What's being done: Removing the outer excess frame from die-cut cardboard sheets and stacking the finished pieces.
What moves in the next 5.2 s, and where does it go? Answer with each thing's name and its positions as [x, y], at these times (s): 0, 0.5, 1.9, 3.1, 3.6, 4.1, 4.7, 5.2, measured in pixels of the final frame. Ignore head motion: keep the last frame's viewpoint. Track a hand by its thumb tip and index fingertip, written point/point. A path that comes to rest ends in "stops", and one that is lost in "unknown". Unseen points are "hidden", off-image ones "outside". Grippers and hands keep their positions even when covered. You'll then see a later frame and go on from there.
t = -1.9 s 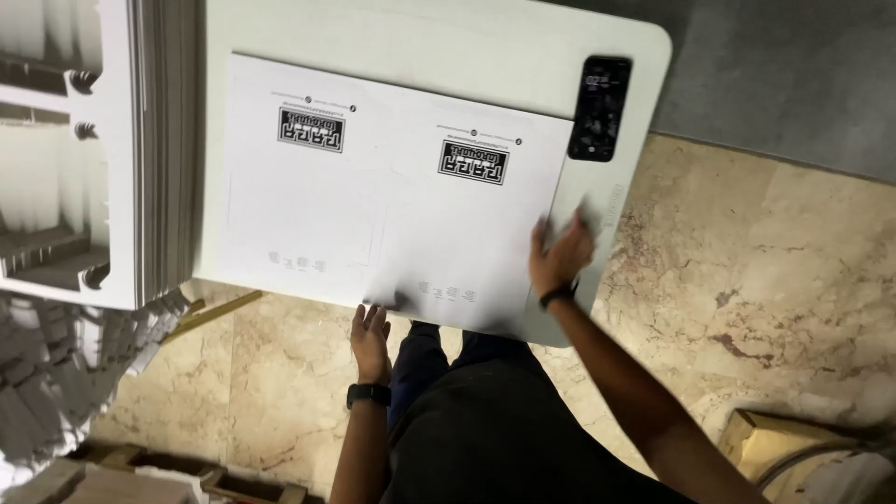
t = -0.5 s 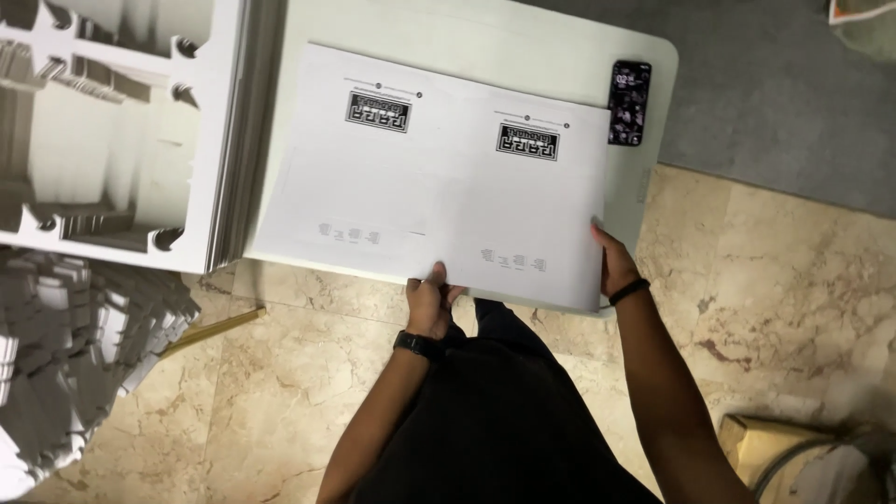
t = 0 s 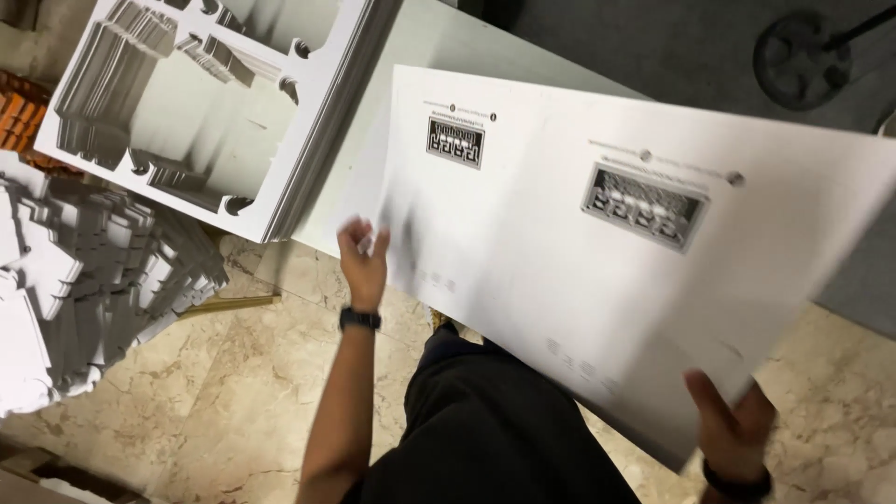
bunch of white die-cut cardboard sheets with two black logos: [560, 238] [586, 263] [478, 238] [477, 232] [473, 235] [479, 233] [483, 222] [493, 217]
left hand: [385, 230]/[365, 221] [364, 196]/[350, 168] [485, 323]/[472, 331] [488, 311]/[467, 326] [491, 308]/[467, 325] [501, 306]/[488, 314] [558, 342]/[580, 311] [561, 349]/[606, 305]
right hand: [694, 369]/[712, 344] [797, 397]/[810, 395] [593, 283]/[601, 285] [497, 316]/[503, 254] [495, 315]/[502, 254] [507, 305]/[503, 251] [582, 368]/[559, 366] [571, 361]/[554, 356]

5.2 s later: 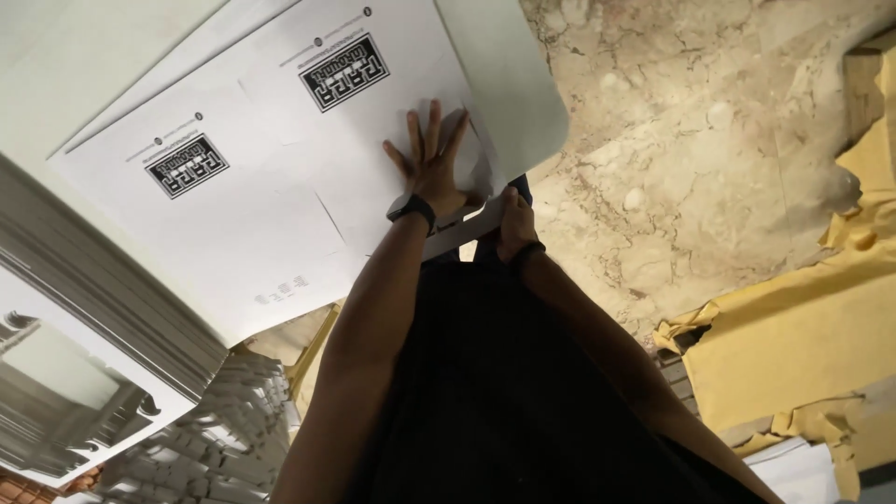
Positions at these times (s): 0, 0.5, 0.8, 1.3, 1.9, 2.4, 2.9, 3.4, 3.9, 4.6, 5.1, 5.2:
left hand: [474, 198]/[464, 111] [480, 197]/[458, 113] [467, 195]/[456, 112] [458, 169]/[436, 105] [465, 119]/[396, 50] [453, 91]/[347, 43] [446, 83]/[345, 35] [438, 90]/[352, 39] [434, 91]/[353, 40] [409, 24]/[293, 5] [405, 29]/[300, 16] [395, 30]/[304, 18]
right hand: [505, 181]/[492, 188] [510, 185]/[507, 193] [470, 199]/[474, 200] [470, 110]/[478, 113] [455, 80]/[459, 79] [455, 79]/[462, 73] [449, 72]/[460, 72] [443, 62]/[456, 71] [459, 59]/[454, 72] outside outside outside

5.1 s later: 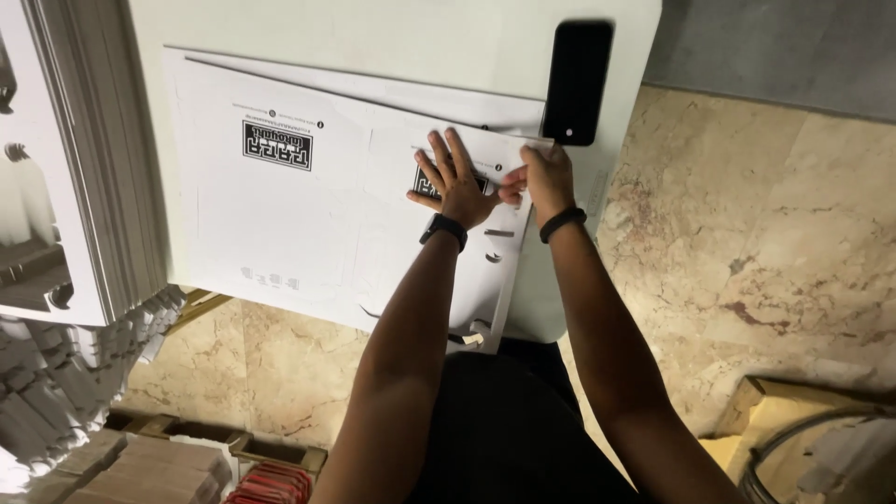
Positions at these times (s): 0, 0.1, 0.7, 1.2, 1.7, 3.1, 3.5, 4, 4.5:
bunch of white die-cut cardboard sheets with two black logos: [361, 203] [359, 203] [338, 205] [347, 198] [337, 200] [337, 193] [339, 199] [340, 185] [342, 192]
left hand: [506, 192]/[447, 129] [500, 188]/[448, 134] [394, 139]/[382, 86] [393, 134]/[385, 107] [390, 129]/[385, 103] [366, 123]/[369, 112] [343, 154]/[355, 143] [293, 129]/[272, 88] [308, 304]/[307, 307]
right hand: [512, 149]/[518, 153] [506, 147]/[505, 162] [451, 208]/[455, 191] [432, 196]/[440, 187] [444, 312]/[468, 299] [363, 160]/[364, 187] [369, 174]/[369, 185] [353, 195]/[366, 219] [358, 202]/[368, 221]

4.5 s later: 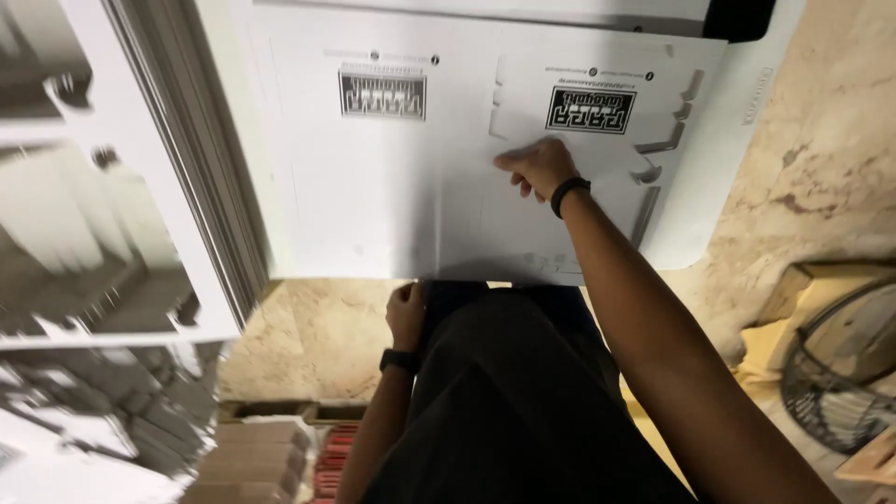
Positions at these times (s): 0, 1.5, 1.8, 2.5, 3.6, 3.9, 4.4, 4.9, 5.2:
bunch of white die-cut cardboard sheets with two black logos: [473, 154] [478, 193] [477, 194] [485, 181] [479, 164] stops
left hand: [419, 281]/[412, 284] [515, 263]/[491, 265] [517, 265]/[490, 268] [501, 292]/[508, 322] [497, 92]/[487, 34] [498, 94]/[491, 27] [497, 93]/[504, 30] [505, 97]/[495, 43] [512, 95]/[510, 35]
right hand: [495, 162]/[508, 181] [498, 280]/[523, 285] [499, 283]/[521, 287] [505, 249]/[522, 241] [509, 125]/[515, 163] [501, 120]/[513, 162] [504, 112]/[513, 157] stops

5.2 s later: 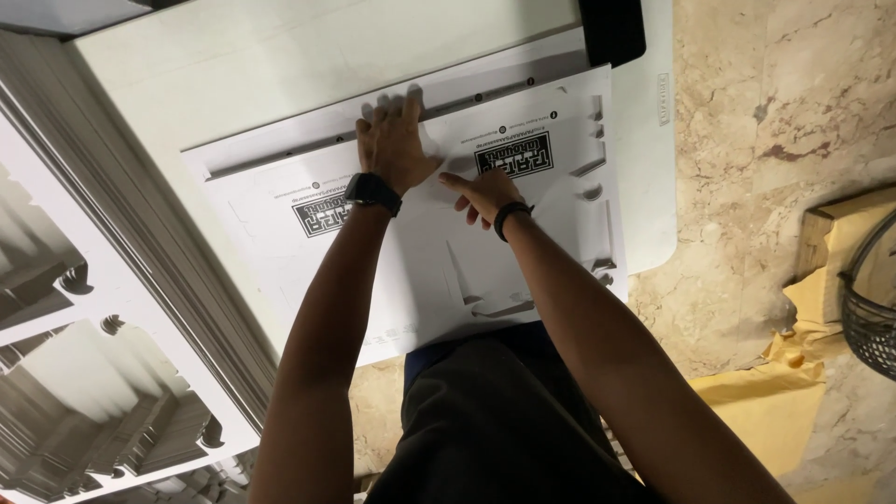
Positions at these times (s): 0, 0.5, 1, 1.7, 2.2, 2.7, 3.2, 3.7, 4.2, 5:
bunch of white die-cut cardboard sheets with two black logos: [431, 227] [431, 226] [429, 236] [431, 223] [436, 224] [430, 239] [469, 244] [451, 244] [448, 244] [440, 233]
left hand: [440, 160]/[419, 114] [435, 144]/[421, 125] [428, 185]/[423, 185] [296, 266]/[254, 268] [300, 264]/[273, 281] [281, 276]/[285, 303] [429, 321]/[426, 376] [320, 320]/[313, 342] [347, 320]/[347, 362] [285, 295]/[258, 309]
right hand: [440, 178]/[456, 208] [444, 169]/[456, 208] [453, 180]/[456, 209] [457, 226]/[477, 239] [455, 228]/[472, 238] [454, 234]/[471, 243] [472, 250]/[484, 254] [465, 237]/[480, 249] stops

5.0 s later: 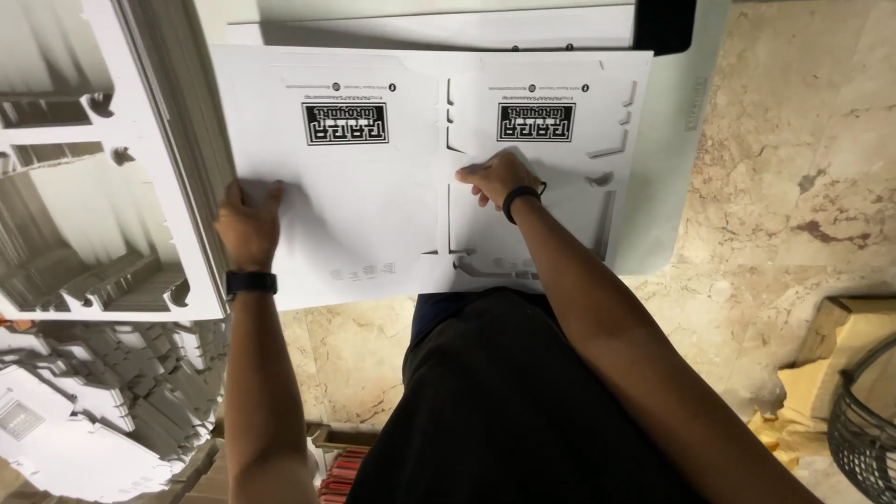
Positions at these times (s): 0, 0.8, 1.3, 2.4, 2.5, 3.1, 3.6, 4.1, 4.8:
bunch of white die-cut cardboard sheets with two black logos: [440, 171] [448, 164] [420, 159] [424, 160] [426, 163] [425, 162] [431, 171] [430, 161] [434, 168]
left hand: [279, 181]/[252, 189] [294, 122]/[279, 120] [297, 153]/[284, 144] [278, 173]/[273, 150] [285, 175]/[283, 163] [288, 178]/[285, 175] [291, 176]/[288, 175] [308, 203]/[295, 200] [307, 228]/[297, 226]
right hand: [458, 176]/[471, 194] [378, 129]/[388, 146] [276, 108]/[298, 136] [284, 174]/[303, 196] [277, 173]/[297, 195] [267, 167]/[291, 188] [294, 174]/[310, 193] [288, 197]/[296, 211] [300, 252]/[322, 258]

